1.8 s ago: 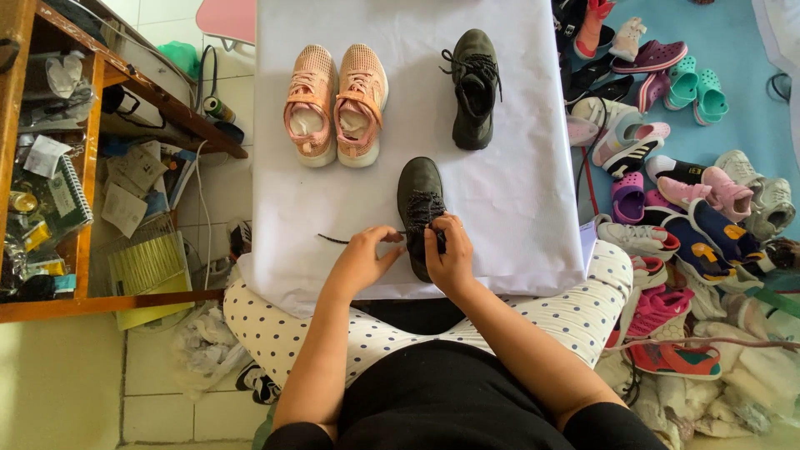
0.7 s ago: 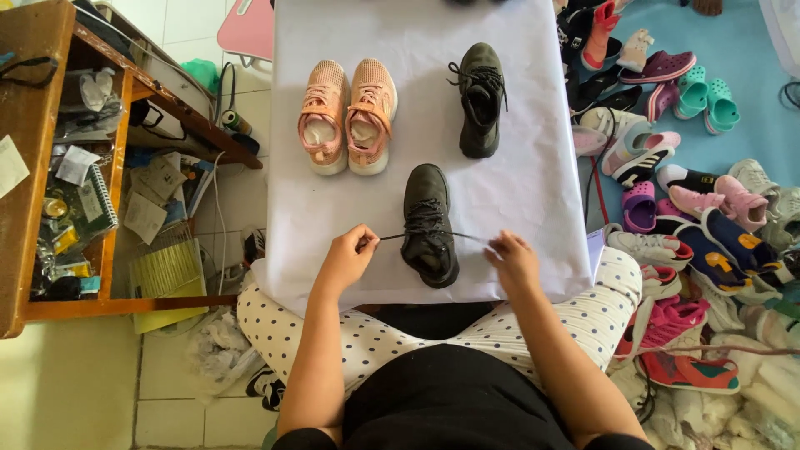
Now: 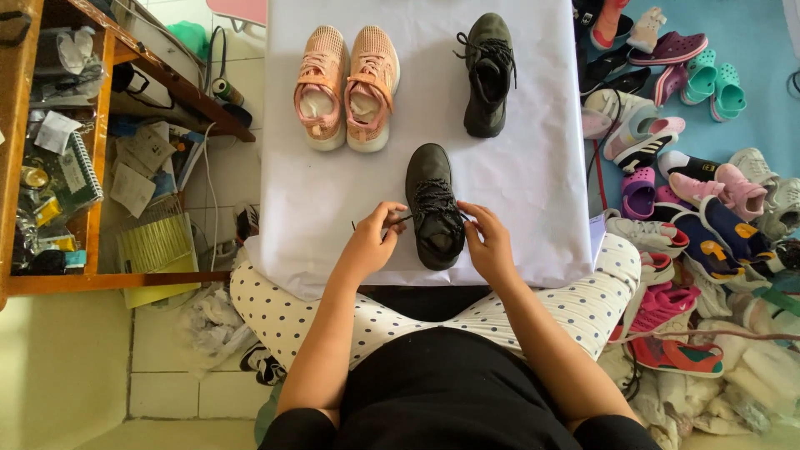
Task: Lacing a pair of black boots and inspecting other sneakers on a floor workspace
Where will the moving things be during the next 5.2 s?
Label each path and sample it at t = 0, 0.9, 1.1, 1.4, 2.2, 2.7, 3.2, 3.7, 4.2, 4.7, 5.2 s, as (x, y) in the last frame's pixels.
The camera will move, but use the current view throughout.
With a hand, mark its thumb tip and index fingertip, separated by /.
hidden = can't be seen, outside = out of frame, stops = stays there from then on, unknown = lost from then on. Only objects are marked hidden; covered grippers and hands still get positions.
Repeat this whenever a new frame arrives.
left hand: (395, 231)/(406, 211) (406, 221)/(405, 225) (404, 224)/(404, 227) (393, 224)/(394, 225) (418, 191)/(431, 194) (441, 199)/(454, 200) (433, 200)/(449, 200) (420, 197)/(436, 193) (423, 196)/(434, 184) (430, 196)/(435, 181) (439, 203)/(440, 200)
right hand: (466, 223)/(457, 202) (480, 218)/(477, 218) (479, 221)/(477, 223) (488, 214)/(488, 224) (441, 201)/(439, 214) (460, 203)/(450, 218) (450, 215)/(440, 216) (442, 217)/(440, 209) (444, 221)/(446, 215) (437, 223)/(436, 220) (441, 222)/(456, 193)

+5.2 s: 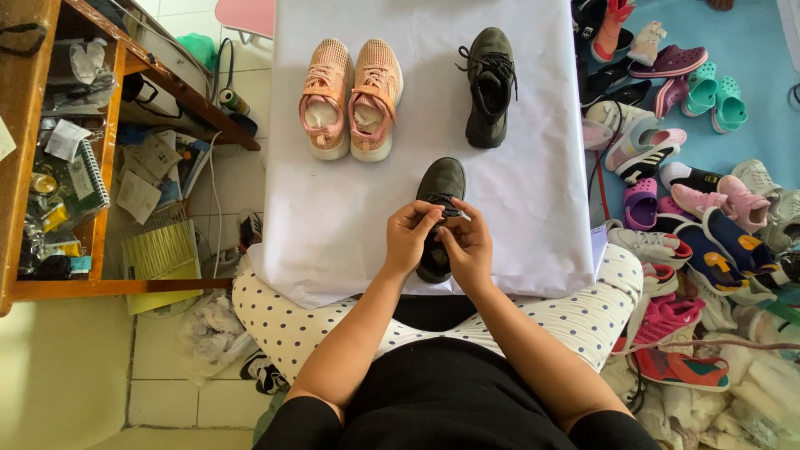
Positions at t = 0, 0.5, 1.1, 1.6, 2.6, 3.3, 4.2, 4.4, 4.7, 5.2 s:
left hand: (440, 212)/(442, 208) (443, 215)/(438, 218) (450, 222)/(448, 219) (439, 215)/(434, 218) (433, 234)/(439, 222) (432, 238)/(429, 239) (436, 247)/(431, 242) (437, 256)/(430, 244) (435, 252)/(428, 243) (437, 247)/(424, 235)
right hand: (442, 230)/(457, 202) (441, 228)/(445, 211) (450, 225)/(454, 224) (442, 230)/(447, 231) (442, 231)/(443, 235) stops

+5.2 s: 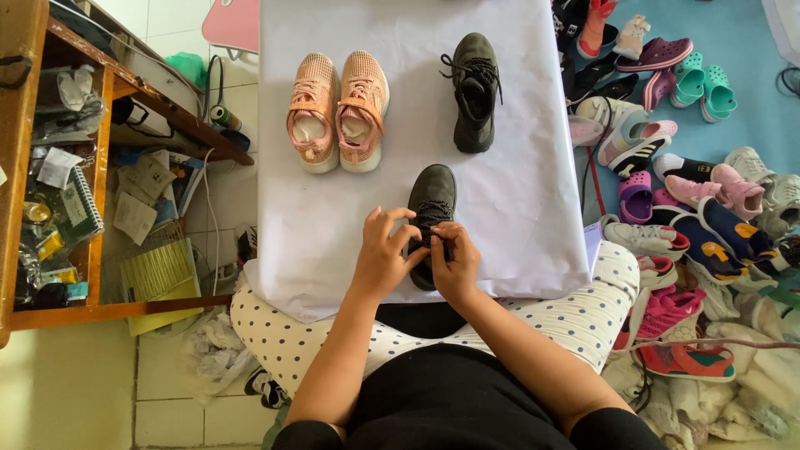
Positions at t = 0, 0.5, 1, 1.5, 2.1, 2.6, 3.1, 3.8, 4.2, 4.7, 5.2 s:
black lace-up boot: (430, 222) (431, 223) (433, 223) (432, 224) (432, 223) (432, 222) (432, 225) (433, 223) (431, 183) (414, 111) (408, 101)
left hand: (429, 250)/(416, 239) (431, 244)/(415, 241) (433, 241)/(420, 237) (414, 240)/(412, 237) (396, 234)/(394, 234) (400, 235)/(401, 234) (388, 232)/(390, 229) (397, 238)/(401, 235) (398, 237)/(402, 236) stops
right hand: (435, 236)/(437, 240) (438, 235)/(438, 236) (439, 233)/(440, 234) (434, 231)/(436, 233) (460, 227)/(460, 227) (466, 233)/(467, 231) (487, 224)/(482, 223) (427, 291)/(432, 270) (428, 233)/(436, 228) (427, 153)/(431, 141) (424, 151)/(423, 127)

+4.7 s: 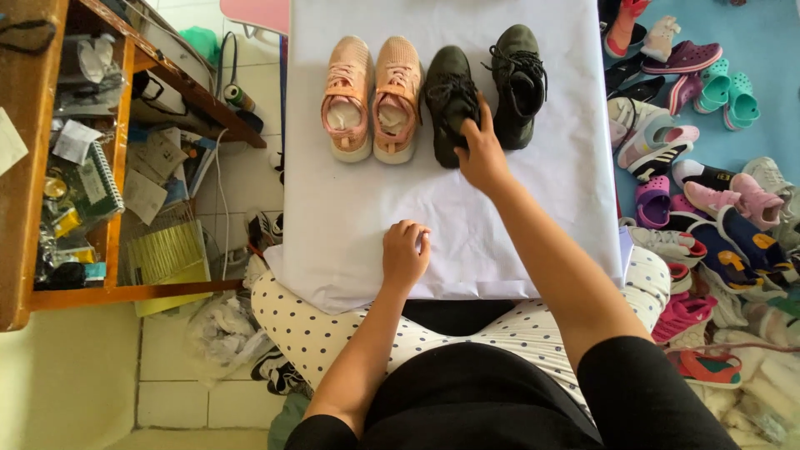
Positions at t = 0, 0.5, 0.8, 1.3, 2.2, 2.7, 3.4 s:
black lace-up boot: (518, 86) (518, 86) (518, 86) (512, 93) (567, 197) hidden hidden
white velcro sneaker with red heel: hidden hidden hidden hidden (274, 232) (274, 232) (253, 279)
left hand: (425, 237)/(428, 238) (426, 238)/(428, 238) (425, 236)/(427, 235) (435, 237)/(435, 234) (271, 257)/(271, 251) (294, 314)/(294, 309) (292, 292)/(270, 293)
right hand: (457, 149)/(463, 136) (455, 146)/(456, 122) (492, 134)/(519, 104) (509, 135)/(519, 119) (480, 262)/(475, 256) (452, 261)/(445, 259) (475, 262)/(466, 260)

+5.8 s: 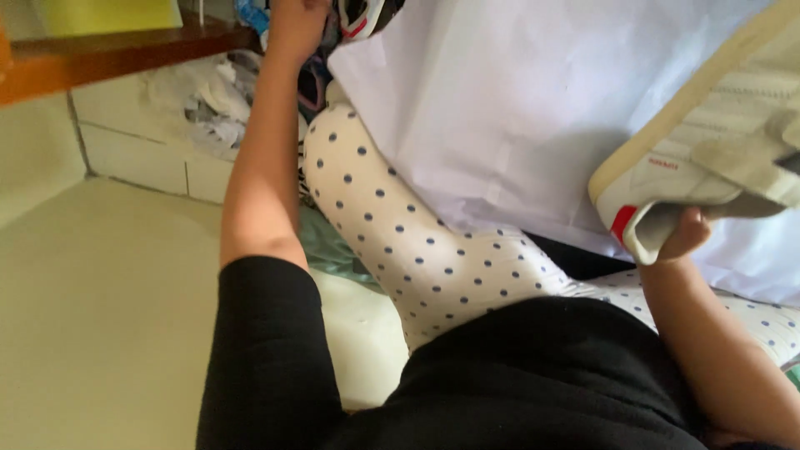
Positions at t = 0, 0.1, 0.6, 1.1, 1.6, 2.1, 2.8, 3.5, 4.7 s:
white velcro sneaker with red heel: (706, 144) (708, 149) (706, 164) (728, 185) (724, 173) (680, 107) (798, 275) outside outside
white velcro sneaker with red heel: (360, 18) (360, 18) (360, 18) (360, 18) outside outside (461, 150) (638, 187) (697, 154)
right hand: (682, 207)/(682, 189) (680, 213)/(682, 195) (725, 268)/(732, 241) (743, 302)/(754, 267) (741, 261)/(753, 214) (680, 198)/(698, 126) (610, 256)/(610, 193) (756, 274)/(768, 225) (709, 269)/(774, 220)

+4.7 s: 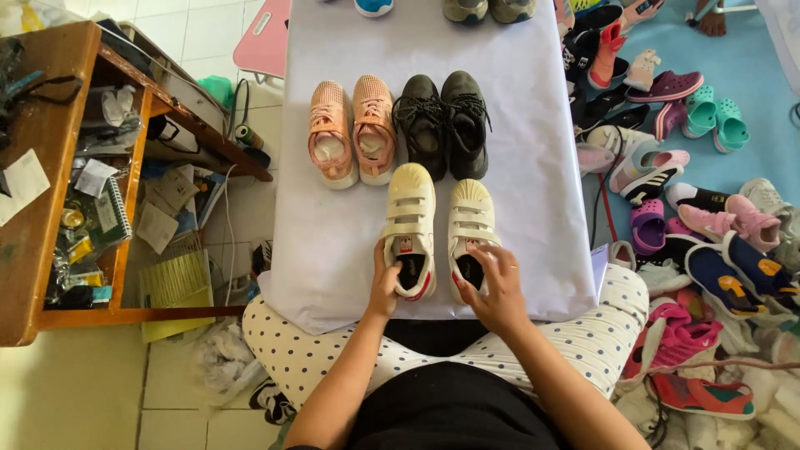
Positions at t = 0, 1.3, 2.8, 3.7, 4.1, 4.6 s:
white velcro sneaker with red heel: (409, 230) (424, 232) (435, 238) stops
white velcro sneaker with red heel: (472, 235) (510, 224) (500, 222) stops
left hand: (401, 261)/(385, 236) (406, 262)/(401, 235) (434, 241)/(420, 255) (434, 246)/(424, 249) (419, 265)/(413, 220) (411, 250)/(418, 222)
right hand: (458, 283)/(469, 251) (489, 269)/(510, 267) (427, 295)/(441, 268) (427, 295)/(441, 272) (441, 287)/(450, 252) (426, 257)/(436, 215)

